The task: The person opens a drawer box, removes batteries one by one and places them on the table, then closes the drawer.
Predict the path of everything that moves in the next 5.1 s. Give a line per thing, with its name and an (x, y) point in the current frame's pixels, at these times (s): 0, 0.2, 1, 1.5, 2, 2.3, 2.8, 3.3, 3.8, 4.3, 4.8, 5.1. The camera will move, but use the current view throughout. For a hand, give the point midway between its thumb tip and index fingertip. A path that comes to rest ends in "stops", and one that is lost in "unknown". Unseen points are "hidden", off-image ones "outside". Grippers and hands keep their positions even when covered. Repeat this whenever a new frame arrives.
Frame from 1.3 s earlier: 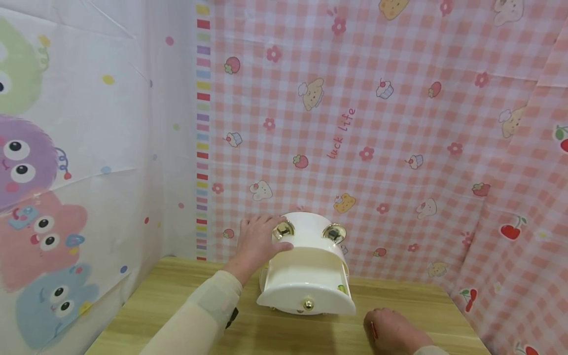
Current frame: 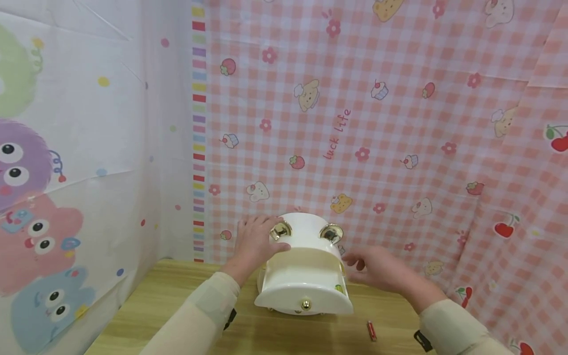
green and yellow battery: (339, 288) (339, 288) (337, 283) (335, 280) hidden hidden hidden (336, 267) (353, 260) (369, 264) (377, 277) (380, 282)
right hand: (340, 267) (333, 274) (331, 290) (332, 284) (332, 283) (334, 281) (330, 277) (330, 269) (341, 258) (357, 260) (365, 271) (366, 275)

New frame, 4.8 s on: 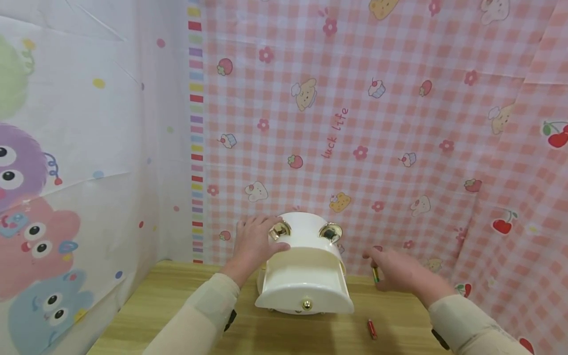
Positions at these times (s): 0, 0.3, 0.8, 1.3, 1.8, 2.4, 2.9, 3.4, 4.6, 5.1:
green and yellow battery: (376, 275) (379, 280) (380, 293) (379, 306) (380, 319) (379, 325) stops
right hand: (364, 270) (365, 274) (369, 287) (368, 299) (367, 311) (371, 316) (369, 317) (367, 318) stops

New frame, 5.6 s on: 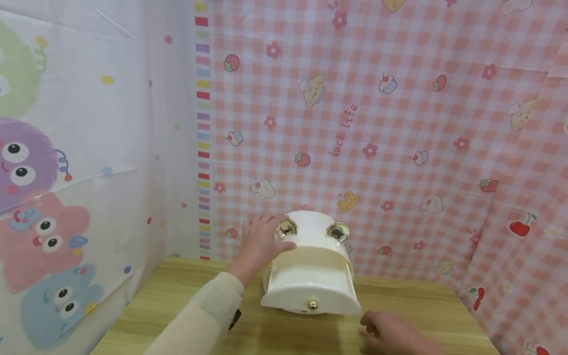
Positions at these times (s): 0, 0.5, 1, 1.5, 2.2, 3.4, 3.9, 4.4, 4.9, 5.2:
white arched drawer with gold knob: (311, 284) (311, 284) (311, 284) (311, 284) (310, 283) (310, 277) (310, 272) (311, 268) (310, 264) (310, 263)
right hand: (356, 327) (337, 334) (321, 327) (311, 314) (306, 306) (306, 292) (306, 285) (307, 277) (305, 271) (305, 267)

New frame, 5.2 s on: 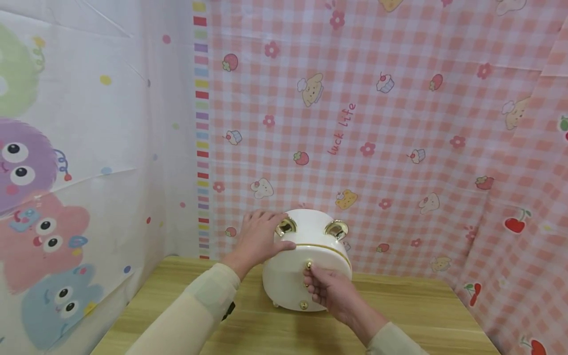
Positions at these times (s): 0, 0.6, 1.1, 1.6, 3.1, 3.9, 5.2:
white rectangular drawer with gold knob: (302, 285) (302, 285) (302, 285) (302, 285) (307, 284) (307, 286) (308, 295)
right hand: (304, 265) (305, 262) (306, 261) (310, 267) (302, 282) (302, 288) (303, 306)

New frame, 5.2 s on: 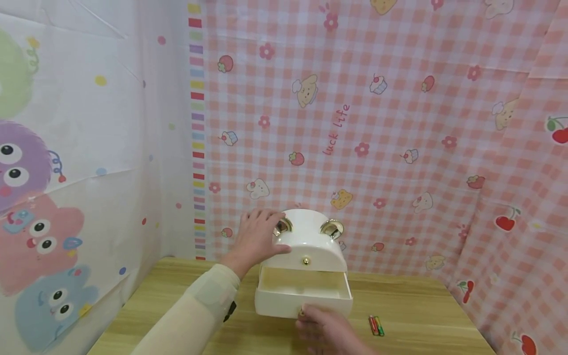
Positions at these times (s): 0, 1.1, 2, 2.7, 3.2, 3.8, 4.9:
white rectangular drawer with gold knob: (304, 294) (306, 303) (305, 306) stops
right hand: (299, 305) (301, 321) (302, 336) (313, 300) (301, 292) (291, 280) unknown

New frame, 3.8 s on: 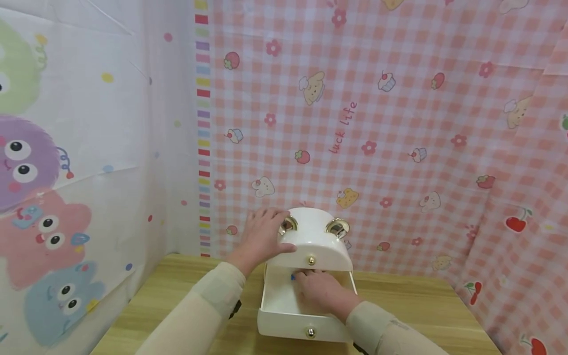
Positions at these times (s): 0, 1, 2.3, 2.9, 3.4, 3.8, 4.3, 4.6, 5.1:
blue battery: (296, 277) hidden (308, 289) (318, 283) (327, 277) (335, 272) (356, 263) (364, 263) (373, 262)

